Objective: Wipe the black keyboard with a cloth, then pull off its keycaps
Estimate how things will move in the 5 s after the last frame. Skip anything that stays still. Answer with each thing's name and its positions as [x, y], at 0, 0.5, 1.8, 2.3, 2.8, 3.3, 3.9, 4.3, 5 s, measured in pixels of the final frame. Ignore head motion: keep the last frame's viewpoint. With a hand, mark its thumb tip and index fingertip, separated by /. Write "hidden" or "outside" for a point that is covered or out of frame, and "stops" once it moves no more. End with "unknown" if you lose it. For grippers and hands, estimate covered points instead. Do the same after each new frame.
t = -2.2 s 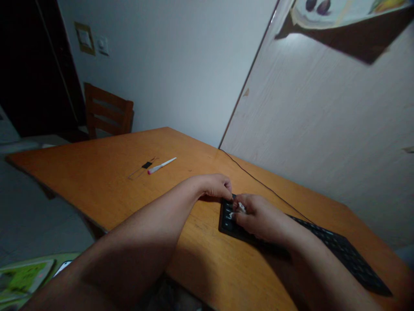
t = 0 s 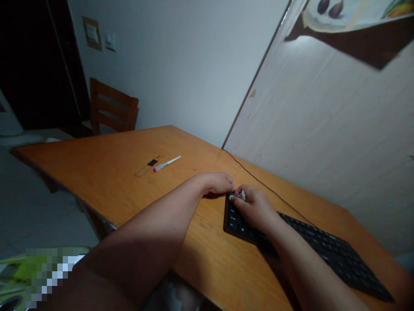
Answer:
white cloth: [241, 195] [247, 197] [276, 199] [273, 215] [273, 220] [274, 221] [272, 227] [281, 228] [284, 232]
right hand: [236, 198]/[237, 199] [242, 200]/[242, 203] [266, 202]/[269, 205] [270, 222]/[268, 223] [272, 229]/[268, 229] [273, 230]/[268, 231] [276, 241]/[275, 242] [282, 241]/[284, 242] [282, 242]/[281, 245]

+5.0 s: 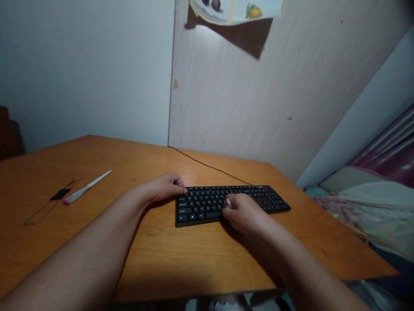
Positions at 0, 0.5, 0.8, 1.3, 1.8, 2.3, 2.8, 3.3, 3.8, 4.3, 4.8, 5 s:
white cloth: [228, 203] [227, 204] [238, 205] [211, 220] [240, 221] [210, 228] [234, 223] [225, 225] [215, 227] [238, 220] [223, 225] [241, 222]
left hand: [188, 192]/[182, 190] [188, 191]/[181, 191] [187, 191]/[181, 191] [187, 191]/[181, 191] [187, 191]/[181, 191] [188, 191]/[182, 191] [187, 192]/[181, 191] [187, 192]/[181, 191] [187, 191]/[181, 191] [187, 191]/[181, 191] [187, 190]/[183, 191] [201, 195]/[193, 183]
right hand: [228, 211]/[228, 214] [227, 210]/[227, 214] [236, 210]/[236, 215] [212, 222]/[208, 224] [242, 225]/[234, 218] [217, 234]/[206, 227] [237, 226]/[226, 219] [230, 228]/[219, 221] [221, 229]/[212, 227] [241, 224]/[230, 216] [228, 228]/[217, 222] [241, 223]/[231, 216]

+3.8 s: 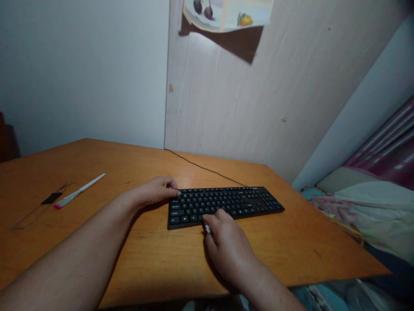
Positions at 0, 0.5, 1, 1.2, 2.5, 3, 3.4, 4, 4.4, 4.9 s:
white cloth: [208, 229] [232, 222] [216, 227] [234, 224] [218, 200] [221, 202] [223, 205] [225, 206] [226, 207] [245, 188]
left hand: [180, 194]/[175, 193] [181, 194]/[175, 194] [181, 193]/[177, 194] [194, 197]/[187, 186] [200, 238]/[201, 193] [200, 238]/[201, 192] [199, 238]/[200, 191] [200, 238]/[201, 191] [199, 238]/[200, 191] [196, 233]/[202, 192]
right hand: [213, 232]/[205, 230] [234, 226]/[224, 218] [221, 230]/[210, 225] [234, 225]/[224, 218] [225, 203]/[217, 202] [226, 202]/[219, 204] [227, 204]/[222, 207] [229, 205]/[224, 209] [230, 208]/[224, 211] [244, 190]/[242, 193]

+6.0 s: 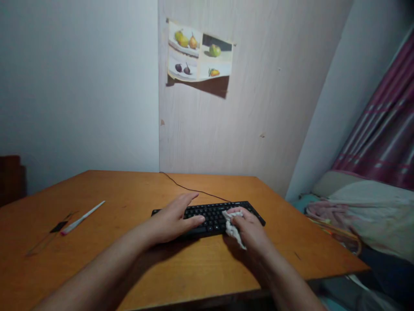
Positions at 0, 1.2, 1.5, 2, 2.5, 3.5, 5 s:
white cloth: [232, 227] [58, 225] hidden hidden hidden hidden [32, 234]
wire keycap puller with black grip: [58, 228] [58, 228] [58, 228] [61, 226] [61, 219] [62, 204] [165, 189]
left hand: [202, 220]/[200, 195] [58, 205]/[70, 206] [41, 225]/[43, 227] [68, 211]/[63, 216] [75, 218]/[59, 226] [66, 196]/[68, 202] [157, 188]/[159, 193]
right hand: [224, 219]/[223, 216] [216, 218]/[214, 213] [215, 221]/[215, 216] [216, 222]/[215, 216] [216, 221]/[216, 217] [217, 221]/[216, 217] [167, 185]/[163, 187]

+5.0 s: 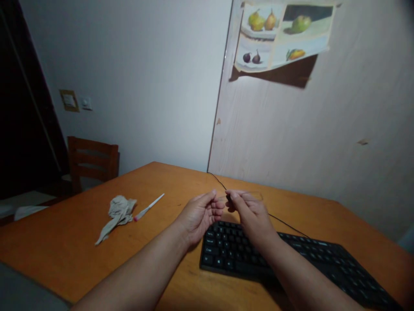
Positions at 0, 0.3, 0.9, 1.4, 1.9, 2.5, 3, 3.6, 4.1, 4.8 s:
wire keycap puller with black grip: [230, 198] [228, 204] [220, 205] stops
left hand: [218, 193]/[219, 199] [209, 193]/[209, 199] [208, 201]/[207, 204] [208, 204]/[208, 205] [209, 208]/[209, 210] [207, 208]/[207, 211] [216, 185]/[222, 193] [221, 190]/[225, 197] [221, 189]/[225, 197] [205, 183]/[212, 197]
right hand: [233, 194]/[225, 194] [229, 195]/[225, 199] [212, 204]/[213, 212] [211, 208]/[213, 216] [210, 209]/[209, 215] [208, 209]/[206, 215] [208, 210]/[210, 218] [210, 211]/[213, 220] [210, 211]/[214, 221] [209, 212]/[211, 220]

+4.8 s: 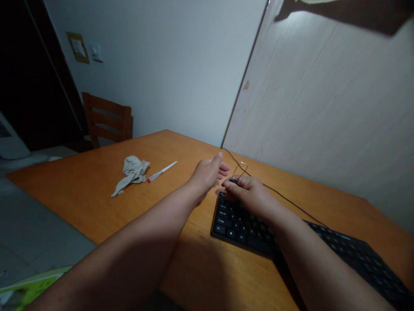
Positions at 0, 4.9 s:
wire keycap puller with black grip: [233, 181] [227, 164]
right hand: [223, 184]/[224, 192] [222, 169]/[223, 171]

